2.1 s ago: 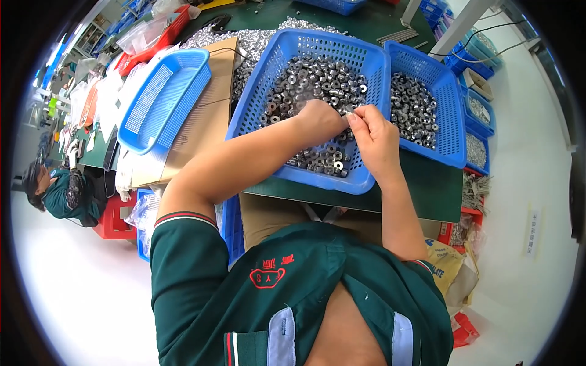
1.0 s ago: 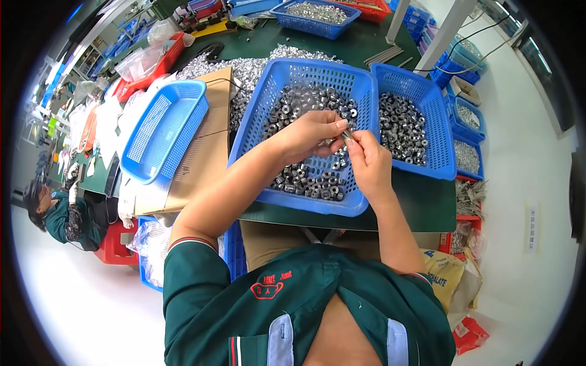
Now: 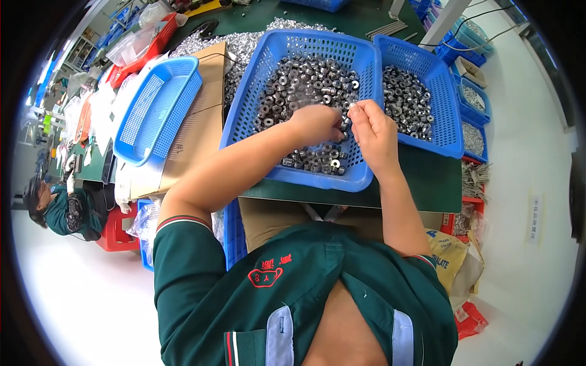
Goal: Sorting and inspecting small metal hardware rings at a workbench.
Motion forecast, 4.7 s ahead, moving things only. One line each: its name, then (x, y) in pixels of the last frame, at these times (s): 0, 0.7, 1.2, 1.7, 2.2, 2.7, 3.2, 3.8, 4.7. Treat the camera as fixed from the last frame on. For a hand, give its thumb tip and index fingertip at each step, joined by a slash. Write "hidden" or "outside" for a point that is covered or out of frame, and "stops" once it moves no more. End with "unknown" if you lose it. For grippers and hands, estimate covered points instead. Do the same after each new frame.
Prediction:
thin metal gauge pin: (353, 106) (352, 107) (351, 102) (350, 105) (332, 108) hidden hidden (352, 106) (343, 108)
handful of metal rings: (338, 100) (334, 97) (337, 104) (339, 106) (346, 63) (421, 131) hidden hidden hidden
left hand: (340, 140)/(332, 131) (336, 85)/(344, 91) (348, 87)/(350, 98) (345, 91)/(347, 103) (362, 64)/(361, 68) (416, 131)/(419, 130) (401, 54)/(401, 46) (325, 132)/(330, 130) (337, 97)/(339, 95)
right hand: (355, 107)/(352, 115) (352, 110)/(352, 115) (352, 109)/(353, 114) (349, 110)/(351, 113) (330, 115)/(342, 121) (322, 116)/(323, 99) (346, 106)/(349, 109) (352, 108)/(355, 112) (345, 115)/(350, 115)

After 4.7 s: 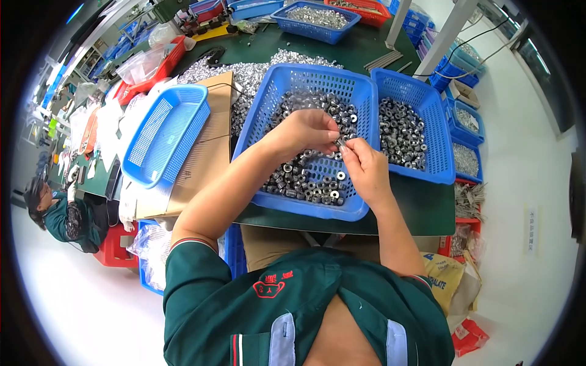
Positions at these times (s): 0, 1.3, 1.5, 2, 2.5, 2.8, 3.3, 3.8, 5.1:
left hand: (336, 133)/(339, 131) (325, 178)/(325, 171) (322, 182)/(325, 177) (329, 121)/(330, 123) (339, 133)/(342, 134) (337, 137)/(333, 142) (338, 130)/(338, 135) (315, 160)/(320, 158) (338, 141)/(332, 145)

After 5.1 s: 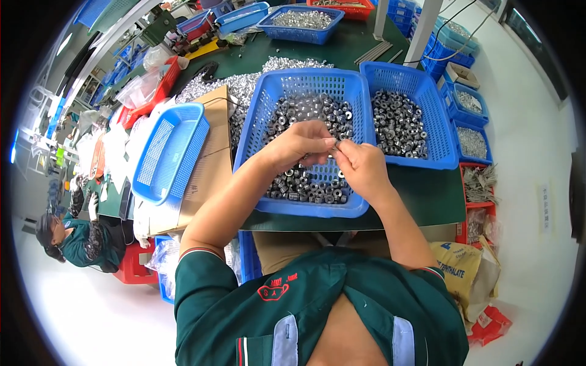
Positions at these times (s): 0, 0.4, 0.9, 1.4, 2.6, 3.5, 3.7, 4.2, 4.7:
thin metal gauge pin: (336, 145) (342, 140) (346, 136) (343, 140) (338, 142) (348, 134) hidden hidden hidden
handful of metal rings: (330, 146) (336, 138) hidden hidden (331, 139) (325, 119) (361, 111) (417, 146) hidden
left hand: (333, 139)/(328, 143) (337, 136)/(338, 135) (343, 168)/(341, 161) (335, 173)/(336, 161) (334, 130)/(331, 134) (331, 114)/(333, 114) (369, 105)/(370, 105) (409, 150)/(415, 148) (346, 119)/(349, 113)
right hand: (335, 152)/(344, 157) (341, 143)/(345, 155) (345, 139)/(345, 148) (343, 144)/(347, 151) (338, 147)/(346, 152) (347, 138)/(347, 145) (358, 148)/(355, 148) (345, 165)/(340, 156) (349, 160)/(349, 158)

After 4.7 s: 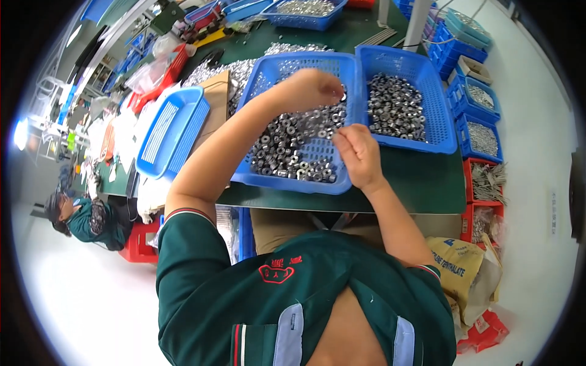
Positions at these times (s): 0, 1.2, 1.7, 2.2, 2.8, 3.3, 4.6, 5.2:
left hand: (335, 100)/(339, 94) (323, 163)/(329, 160) (324, 153)/(328, 148) (311, 95)/(318, 99) (308, 93)/(310, 101) (306, 92)/(309, 98) (305, 90)/(316, 90) (305, 96)/(309, 103)
right hand: (334, 139)/(336, 137) (320, 105)/(324, 109) (325, 101)/(327, 106) (325, 103)/(327, 106) (319, 106)/(322, 106) (319, 103)/(323, 117) (322, 97)/(320, 104) (314, 108)/(320, 109)

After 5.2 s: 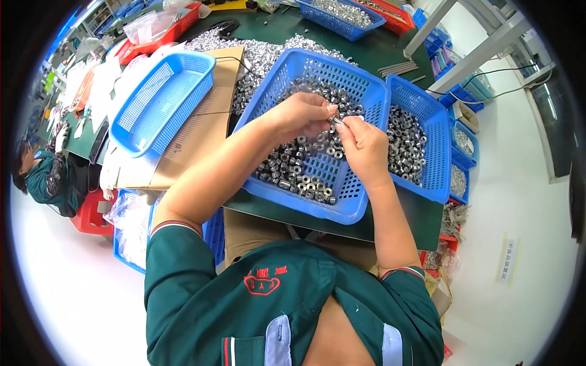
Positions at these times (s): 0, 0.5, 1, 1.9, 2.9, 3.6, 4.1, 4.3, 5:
thin metal gauge pin: (337, 121) (345, 114) (351, 112) (348, 115) (341, 117) (343, 118) (352, 114) (352, 114) (346, 118)
left hand: (334, 108)/(334, 116) (336, 101)/(338, 109) (314, 181)/(315, 174) (321, 167)/(326, 154) (338, 104)/(336, 112) (340, 107)/(337, 115) (324, 155)/(330, 152) (322, 153)/(324, 150) (332, 104)/(337, 114)
right hand: (340, 125)/(345, 128) (347, 116)/(344, 133) (352, 115)/(348, 132) (348, 117)/(344, 131) (343, 122)/(342, 125) (345, 120)/(342, 134) (353, 116)/(348, 129) (352, 117)/(347, 130) (348, 120)/(344, 131)

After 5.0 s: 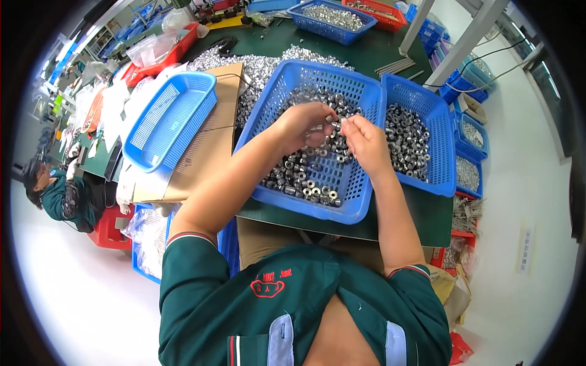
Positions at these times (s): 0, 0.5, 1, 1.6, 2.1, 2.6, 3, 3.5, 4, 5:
thin metal gauge pin: (343, 121) (340, 122) (334, 127) hidden hidden (351, 107) (344, 119) (343, 118) (333, 126) hidden
handful of metal rings: (328, 124) (322, 128) (319, 134) (385, 142) (420, 148) hidden hidden hidden hidden hidden
left hand: (328, 109)/(334, 118) (335, 110)/(339, 116) (332, 118)/(328, 127) (375, 92)/(370, 92) (414, 153)/(417, 151) (335, 112)/(337, 105) (313, 167)/(318, 162) (331, 104)/(337, 111) (330, 113)/(328, 122) (335, 166)/(333, 161)
right hand: (344, 123)/(343, 134) (342, 124)/(343, 133) (333, 133)/(344, 138) (318, 142)/(328, 147) (314, 146)/(315, 126) (352, 110)/(348, 120) (343, 122)/(345, 130) (346, 120)/(343, 123) (335, 132)/(341, 133) (342, 122)/(344, 126)

